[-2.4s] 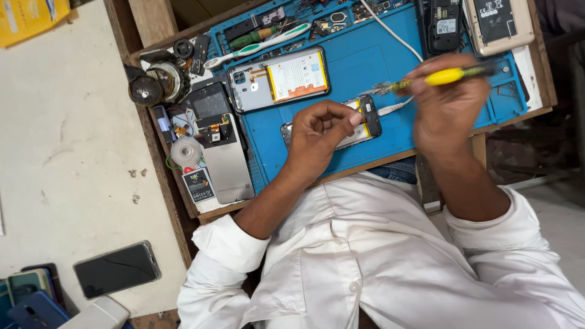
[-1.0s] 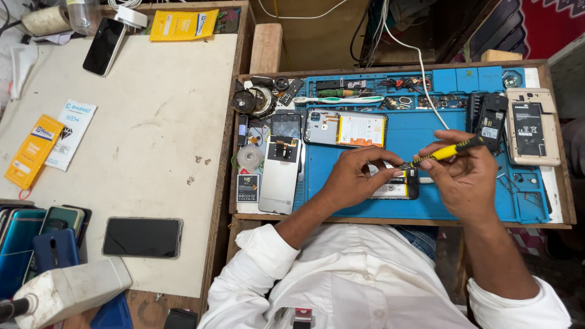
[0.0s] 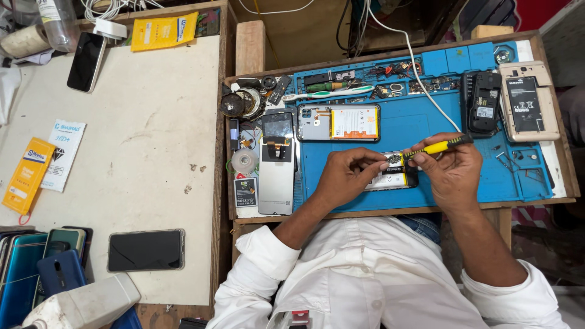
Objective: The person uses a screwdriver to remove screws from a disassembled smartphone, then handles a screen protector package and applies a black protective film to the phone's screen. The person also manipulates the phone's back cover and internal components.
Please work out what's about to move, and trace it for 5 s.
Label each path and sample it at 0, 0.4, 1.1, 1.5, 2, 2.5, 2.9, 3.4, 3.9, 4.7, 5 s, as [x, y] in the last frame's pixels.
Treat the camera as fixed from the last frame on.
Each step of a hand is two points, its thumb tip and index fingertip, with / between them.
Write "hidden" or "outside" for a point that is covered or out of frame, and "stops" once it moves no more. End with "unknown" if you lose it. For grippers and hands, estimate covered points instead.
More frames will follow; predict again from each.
yellow and black screwdriver: [433, 148] [435, 146] [407, 115] [338, 134] [331, 139] [385, 137] [408, 140] [432, 130] [424, 128] [426, 123] [425, 122]
opened silver phone with orange-white battery: [338, 122] [338, 122] [338, 122] [338, 122] [338, 122] [338, 122] [338, 122] [338, 122] [348, 126] [360, 118] [361, 115]
left hand: [384, 166]/[384, 162] [387, 168]/[387, 154] [313, 158]/[312, 152] [294, 168]/[288, 159] [295, 167]/[293, 161] [337, 171]/[329, 153] [362, 175]/[355, 161] [340, 145]/[340, 139] [351, 143]/[345, 121] [361, 132]/[359, 108] [357, 130]/[355, 104]
right hand: [418, 155]/[428, 141] [425, 152]/[433, 140] [394, 122]/[407, 105] [330, 142]/[336, 130] [322, 147]/[327, 135] [372, 141]/[382, 131] [395, 146]/[405, 133] [419, 132]/[434, 124] [412, 129]/[423, 122] [416, 130]/[426, 118] [411, 130]/[421, 116]

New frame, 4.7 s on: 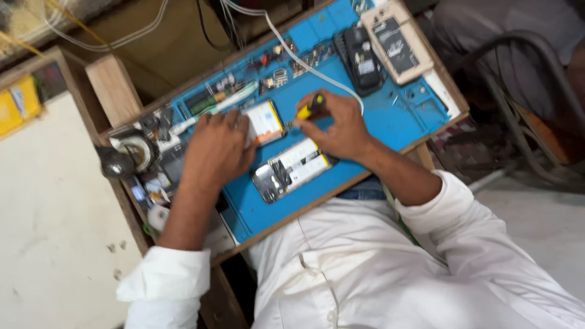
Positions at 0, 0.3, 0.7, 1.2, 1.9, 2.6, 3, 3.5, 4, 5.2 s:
yellow and black screwdriver: [305, 111] [303, 112] [292, 105] [284, 111] [303, 98] [312, 94] [312, 94] [312, 96] [307, 102] [305, 106]
opened silver phone with orange-white battery: [249, 127] [250, 122] [243, 120] [241, 119] [240, 121] [241, 122] [230, 125] [230, 125] [225, 133] [217, 140]
left hand: [254, 141]/[242, 118] [251, 140]/[238, 114] [243, 129]/[241, 103] [242, 127]/[237, 106] [249, 134]/[241, 107] [251, 131]/[247, 106] [279, 135]/[267, 119] [247, 130]/[243, 129] [212, 146]/[210, 143] [198, 153]/[200, 142]
right hand: [299, 122]/[303, 107] [294, 124]/[297, 108] [284, 119]/[286, 99] [281, 125]/[280, 107] [294, 112]/[297, 94] [302, 103]/[308, 88] [302, 101]/[310, 86] [301, 102]/[311, 90] [297, 107]/[305, 97] [294, 111]/[302, 101]

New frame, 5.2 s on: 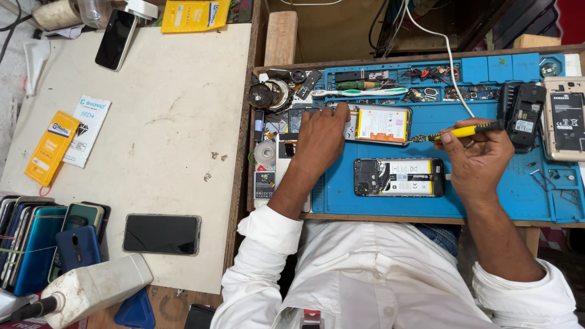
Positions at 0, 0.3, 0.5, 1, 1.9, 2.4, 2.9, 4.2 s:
yellow and black screwdriver: [460, 133] [463, 131] [465, 127] [414, 128] [431, 112] [428, 121] [427, 123] [483, 143]
left hand: [335, 128]/[342, 119] [341, 124]/[341, 108] [349, 117]/[342, 105] [351, 129]/[345, 115] [370, 137]/[370, 128] [367, 136]/[368, 129] [369, 137]/[370, 130] [398, 171]/[394, 132]
right hand: [446, 132]/[459, 127] [449, 132]/[461, 126] [449, 127]/[465, 121] [397, 131]/[416, 118] [418, 114]/[431, 104] [411, 123]/[429, 114] [410, 125]/[426, 115] [465, 150]/[536, 134]

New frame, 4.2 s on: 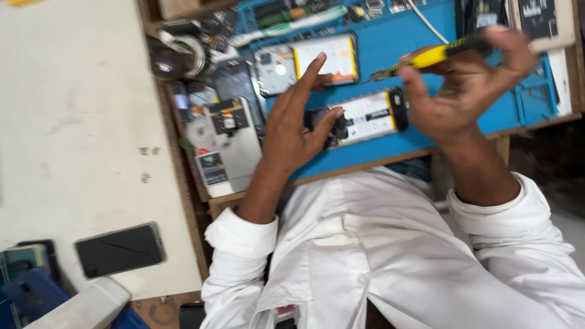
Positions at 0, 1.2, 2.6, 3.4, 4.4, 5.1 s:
yellow and black screwdriver: [428, 58] [372, 105] [369, 129] [369, 125] [354, 107] [336, 111]
left hand: [338, 114]/[322, 67] [322, 158]/[313, 125] [319, 146]/[297, 111] [311, 149]/[306, 125] [319, 167]/[305, 121] [326, 165]/[310, 135]
right hand: [409, 69]/[490, 33] [363, 118]/[401, 95] [360, 135]/[396, 116] [362, 129]/[398, 111] [347, 114]/[381, 91] [331, 119]/[357, 95]

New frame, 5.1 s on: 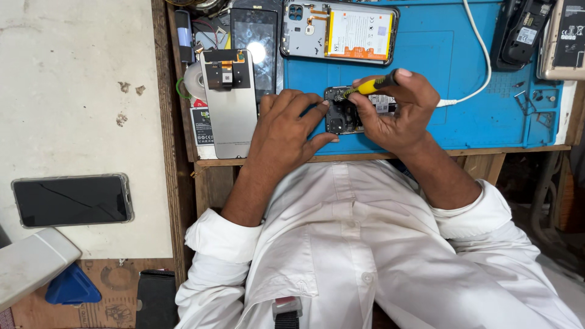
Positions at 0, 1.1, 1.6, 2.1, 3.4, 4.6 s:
yellow and black screwdriver: [367, 87] [341, 98] [345, 94] [350, 92] [424, 28] [419, 27]
phone display panel, black with silver back: [230, 103] [230, 103] [230, 103] [230, 103] [245, 91] [322, 116]
left hand: [335, 144]/[325, 107] [339, 142]/[328, 108] [336, 142]/[326, 109] [335, 147]/[325, 113] [263, 121]/[193, 58] [336, 134]/[322, 106]
right hand: [355, 94]/[402, 73] [338, 119]/[353, 93] [341, 106]/[355, 83] [331, 105]/[354, 82] [425, 37]/[430, 8] [347, 124]/[359, 106]

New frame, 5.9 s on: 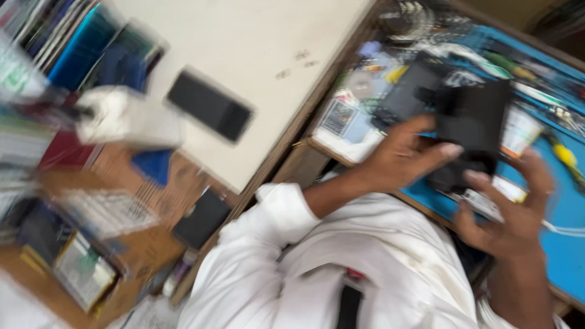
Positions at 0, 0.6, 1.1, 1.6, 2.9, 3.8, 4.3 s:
phone display panel, black with silver back: [471, 133] [475, 151] [523, 177] [524, 174] [555, 175] outside outside
yellow and white screen protector packets: hidden hidden hidden hidden outside [505, 119] [516, 113]
right hand: [464, 195]/[470, 176] [482, 171]/[485, 164] [523, 188]/[534, 184] [520, 186]/[535, 186] [550, 187]/[568, 180] outside outside

